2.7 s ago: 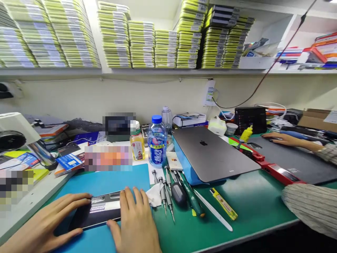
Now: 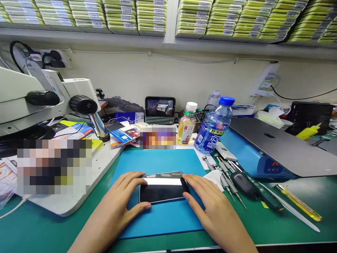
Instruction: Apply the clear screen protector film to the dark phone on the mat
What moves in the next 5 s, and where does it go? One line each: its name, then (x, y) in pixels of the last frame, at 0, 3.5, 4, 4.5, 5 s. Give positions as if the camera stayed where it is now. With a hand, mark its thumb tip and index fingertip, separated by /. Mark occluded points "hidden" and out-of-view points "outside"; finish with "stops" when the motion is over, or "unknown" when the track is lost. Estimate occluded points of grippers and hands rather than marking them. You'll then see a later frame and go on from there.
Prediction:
dark smartphone: (164, 188) hidden hidden (158, 191) (164, 188)

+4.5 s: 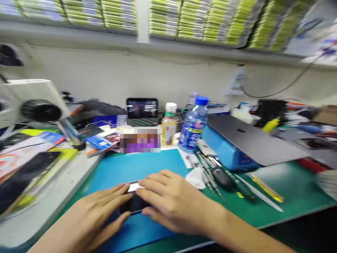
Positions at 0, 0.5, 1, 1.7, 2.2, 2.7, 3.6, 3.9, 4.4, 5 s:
dark smartphone: (136, 197) (145, 193) stops
right hand: (140, 210)/(137, 194) (145, 175)/(150, 175) (155, 171)/(157, 176) (152, 171)/(153, 176) stops

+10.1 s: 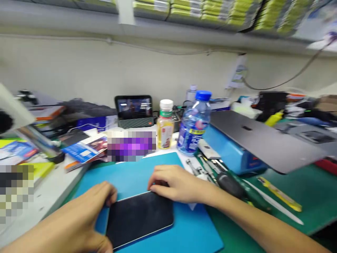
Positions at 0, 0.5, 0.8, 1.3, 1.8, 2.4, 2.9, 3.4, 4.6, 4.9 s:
left hand: outside/(108, 211) (108, 250)/(109, 207) (108, 248)/(113, 204) (105, 248)/(111, 205) (100, 243)/(110, 208) (102, 248)/(108, 210) (101, 245)/(109, 207) (100, 244)/(109, 208) (99, 243)/(111, 206) (99, 248)/(108, 211)

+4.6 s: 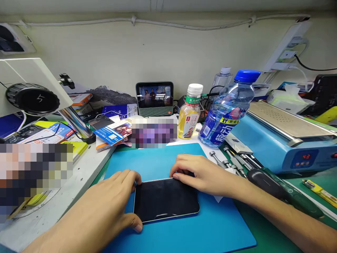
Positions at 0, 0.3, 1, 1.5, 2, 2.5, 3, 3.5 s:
left hand: (132, 216)/(138, 187) (132, 220)/(136, 191) (134, 223)/(138, 188) (137, 219)/(138, 188) (136, 219)/(136, 188) (137, 217)/(137, 188) (139, 212)/(142, 190) (129, 203)/(150, 189)
right hand: (173, 174)/(173, 179) (173, 175)/(173, 179) (173, 173)/(172, 179) (173, 174)/(172, 179) (171, 185)/(172, 179) (173, 215)/(170, 182) (178, 224)/(161, 180) (179, 227)/(160, 180)

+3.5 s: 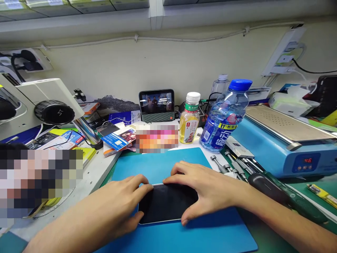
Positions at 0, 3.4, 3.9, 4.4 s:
left hand: (133, 206)/(152, 192) (136, 224)/(149, 203) (134, 225)/(148, 204) (137, 228)/(147, 205)
right hand: (180, 229)/(162, 184) (206, 209)/(194, 187) (184, 219)/(183, 179) (186, 210)/(182, 181)

